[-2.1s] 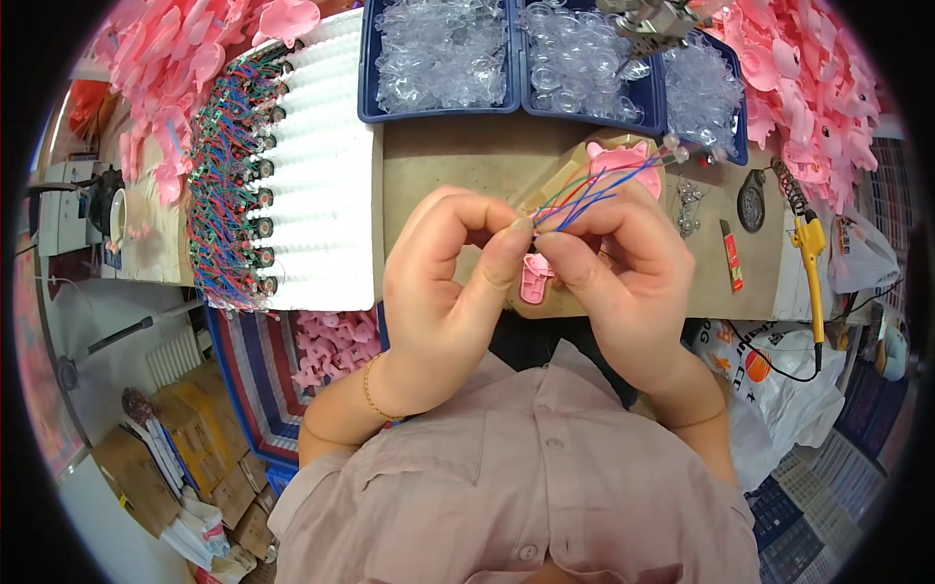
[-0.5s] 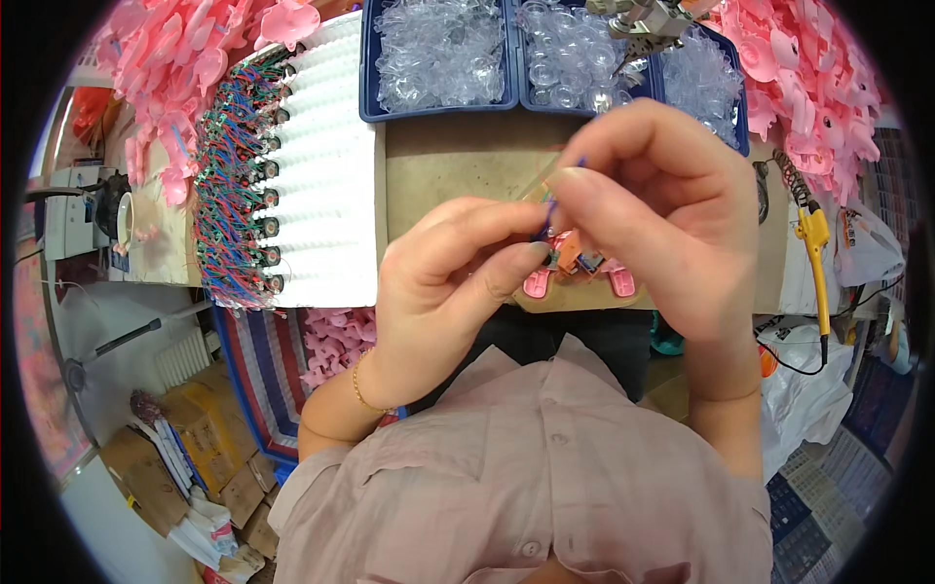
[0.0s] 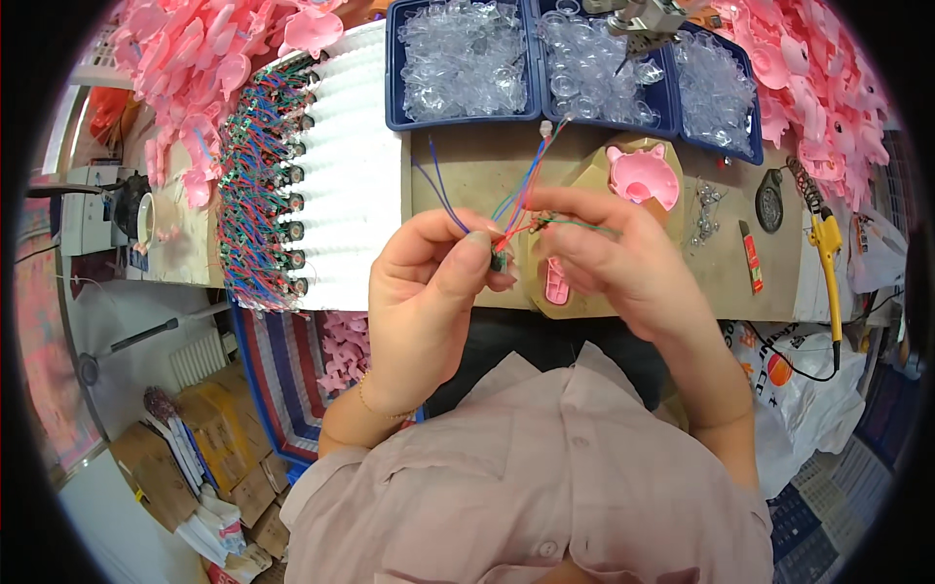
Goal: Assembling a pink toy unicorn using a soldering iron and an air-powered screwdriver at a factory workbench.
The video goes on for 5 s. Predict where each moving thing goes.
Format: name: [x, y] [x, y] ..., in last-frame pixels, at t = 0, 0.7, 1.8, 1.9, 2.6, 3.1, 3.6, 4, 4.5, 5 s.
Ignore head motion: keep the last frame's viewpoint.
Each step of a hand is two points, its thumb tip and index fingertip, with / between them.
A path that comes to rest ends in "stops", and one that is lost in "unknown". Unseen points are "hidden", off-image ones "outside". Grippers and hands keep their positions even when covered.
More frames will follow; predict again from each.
multicolored wire harness with speaker and LEDs: [504, 234] [529, 229] [554, 281] [518, 278] [562, 227] [547, 287] [558, 291] [560, 288] [561, 291] hidden
yellow soldering iron: [827, 237] [827, 237] [827, 237] [827, 237] [827, 237] [808, 327] [709, 353] [678, 377] [663, 367] [661, 371]
left hand: [471, 256]/[479, 224] [516, 265]/[511, 253] [540, 308]/[518, 299] [519, 319]/[493, 307] [564, 239]/[562, 224] [571, 287]/[571, 278] [582, 280]/[579, 274] stops
right hand: [556, 237]/[534, 205] [580, 255]/[574, 238] [552, 259]/[544, 241] [528, 271]/[521, 248] [811, 276]/[828, 269] [839, 322]/[850, 298] [729, 423]/[778, 368] [658, 433]/[707, 399] [655, 418]/[680, 370] [663, 417]/[660, 360]

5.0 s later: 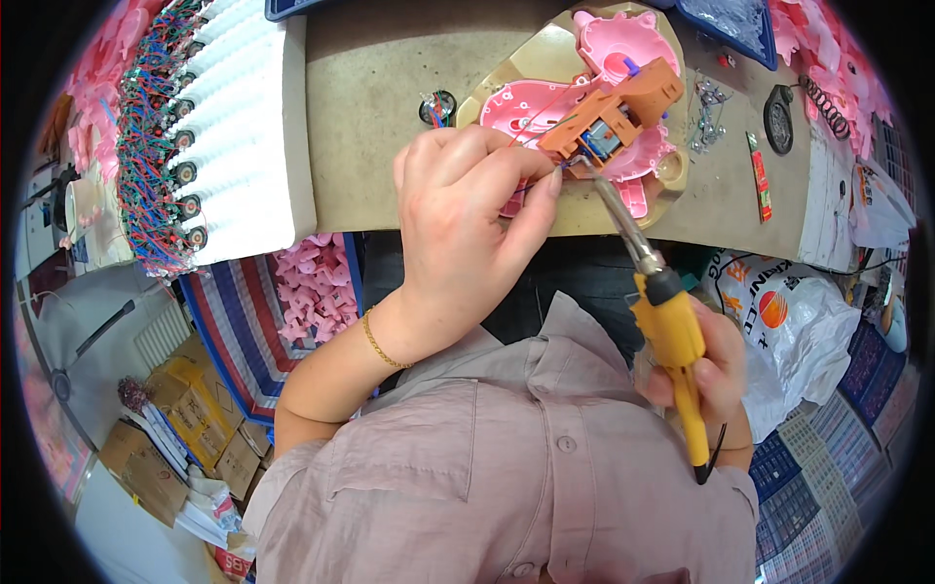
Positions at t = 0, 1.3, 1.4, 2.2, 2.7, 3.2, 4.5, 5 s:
multicolored wire harness with speaker and LEDs: hidden [517, 186] [519, 185] [499, 166] [514, 200] [514, 202] [480, 150] [498, 172]
yellow soldering iron: [669, 324] [730, 285] [730, 288] [785, 289] [759, 300] [735, 308] [761, 298] [809, 271]
right hand: [660, 374]/[655, 297] [685, 378]/[762, 329] [696, 389]/[766, 343] [749, 388]/[800, 317] [720, 394]/[786, 330] [708, 390]/[778, 312] [739, 377]/[785, 306] [799, 310]/[819, 279]

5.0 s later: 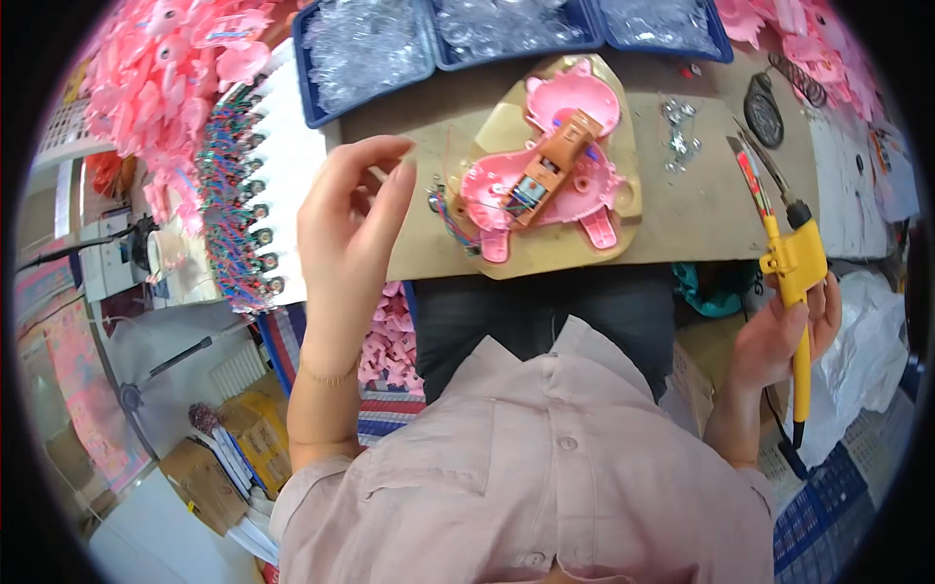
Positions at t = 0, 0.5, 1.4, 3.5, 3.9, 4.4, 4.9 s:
multicolored wire harness with speaker and LEDs: [460, 234] [460, 234] [548, 177] [460, 240] [479, 227] [472, 158] [471, 198]
orange plastic gearbox: [551, 168] [551, 168] [529, 167] [540, 173] [531, 189] [602, 178] hidden
yellow soldering iron: [796, 263] [804, 247] [737, 266] [830, 135] stops
left hand: [398, 170]/[393, 146] [468, 137]/[466, 121] [550, 201]/[546, 196] [418, 197]/[415, 180] [476, 225]/[463, 209] [480, 190]/[483, 168] [473, 218]/[467, 194]
right hand: [801, 308]/[826, 269] [809, 296]/[829, 262] [736, 353]/[781, 273] [810, 181]/[808, 173] [546, 145]/[542, 133] [658, 153]/[664, 139] [510, 204]/[499, 182]

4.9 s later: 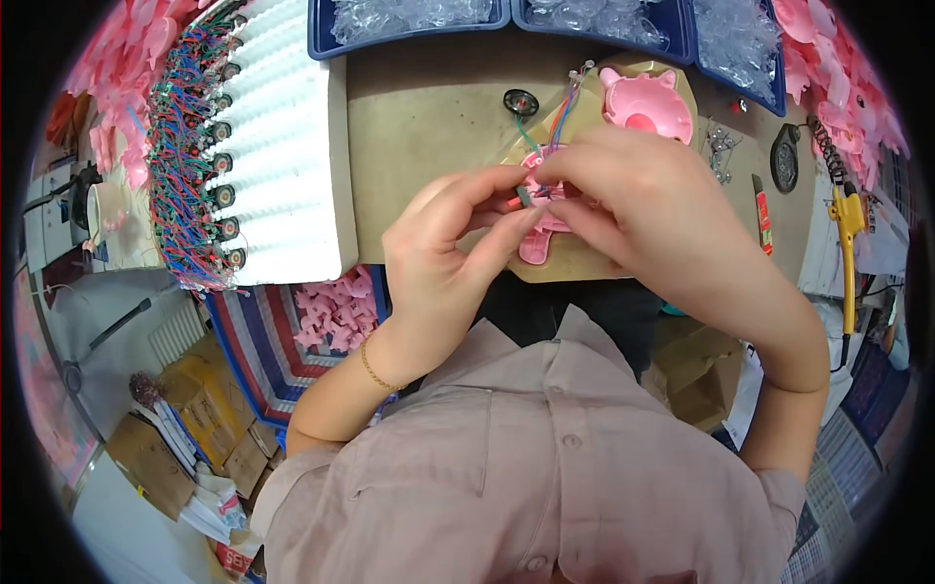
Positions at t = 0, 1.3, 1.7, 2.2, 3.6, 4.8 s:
multicolored wire harness with speaker and LEDs: [532, 190] [525, 193] [533, 182] [584, 147] [571, 126] [586, 126]
orange plastic gearbox: hidden [625, 225] [625, 225] [628, 206] [590, 264] [589, 260]
left hand: [522, 211]/[519, 180] [496, 241]/[510, 193] [501, 237]/[515, 192] [582, 134]/[560, 128] [592, 111]/[570, 93] [588, 142]/[581, 124]
right hand: [572, 205]/[562, 176] [529, 191]/[535, 146] [570, 155]/[575, 118] [673, 185]/[676, 172] [656, 269]/[652, 245] [610, 185]/[608, 170]

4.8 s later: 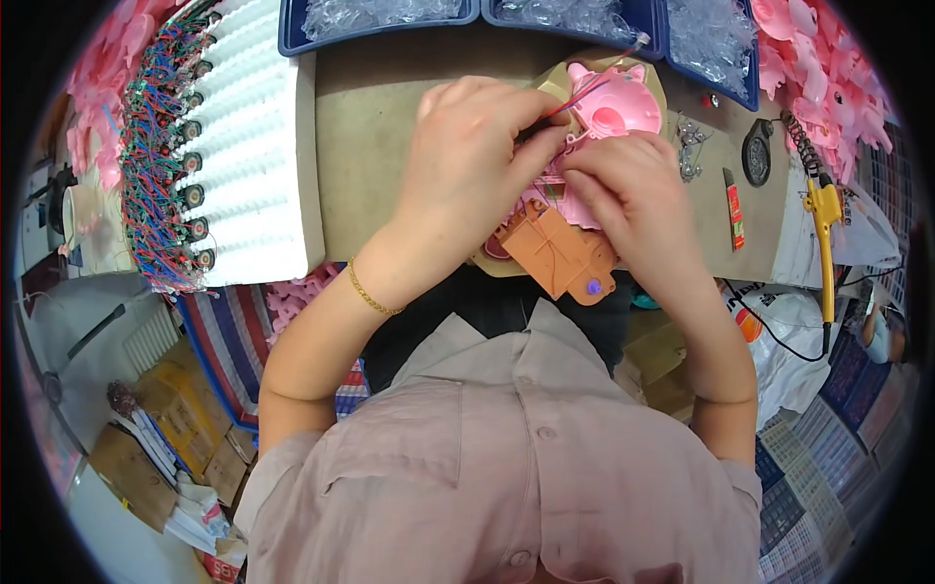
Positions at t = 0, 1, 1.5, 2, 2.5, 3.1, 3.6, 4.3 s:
multicolored wire harness with speaker and LEDs: [555, 120] [522, 122] [522, 122] [522, 122] [522, 122] [522, 122] [522, 122] [534, 114]
orange plastic gearbox: [558, 253] [573, 196] [572, 195] [562, 193] [559, 187] [567, 185] [600, 184] [576, 186]
left hand: [557, 135]/[550, 118] [460, 97]/[472, 83] [472, 221]/[493, 194] [469, 243]/[496, 200] [469, 242]/[497, 200] [476, 242]/[502, 199] [570, 216]/[600, 166] [528, 139]/[515, 123]
right hand: [579, 178]/[576, 163] [602, 229]/[588, 159] [596, 225]/[581, 154] [593, 233]/[578, 156] [598, 224]/[573, 152] [607, 222]/[581, 146] [623, 223]/[636, 165] [551, 83]/[539, 97]

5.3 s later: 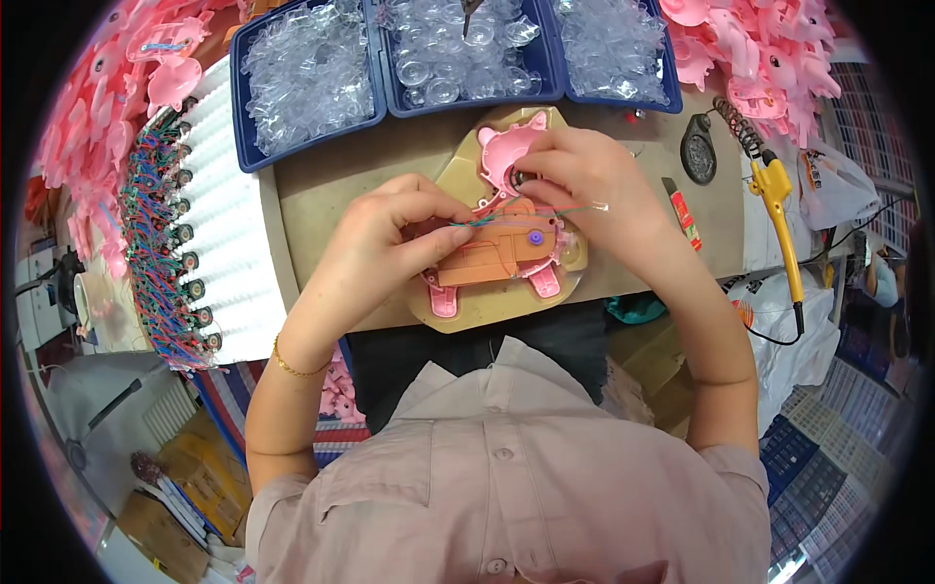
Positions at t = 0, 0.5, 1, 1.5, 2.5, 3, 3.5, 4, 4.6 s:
multicolored wire harness with speaker and LEDs: [482, 220] [478, 212] [474, 205] [489, 237] [495, 233] [481, 239] stops
left hand: [459, 234]/[460, 218] [461, 229]/[460, 220] [463, 222]/[463, 216] [462, 280]/[474, 245] [477, 281]/[485, 250] [489, 298]/[513, 271] [495, 305]/[501, 283] [497, 307]/[519, 271] [497, 319]/[523, 289]
right hand: [530, 187]/[526, 165] [529, 176]/[530, 163] [500, 316]/[494, 291] [567, 267]/[557, 232] [591, 246]/[600, 236] [575, 236]/[576, 228] [569, 236]/[566, 219] [574, 240]/[578, 226] [540, 58]/[543, 39]

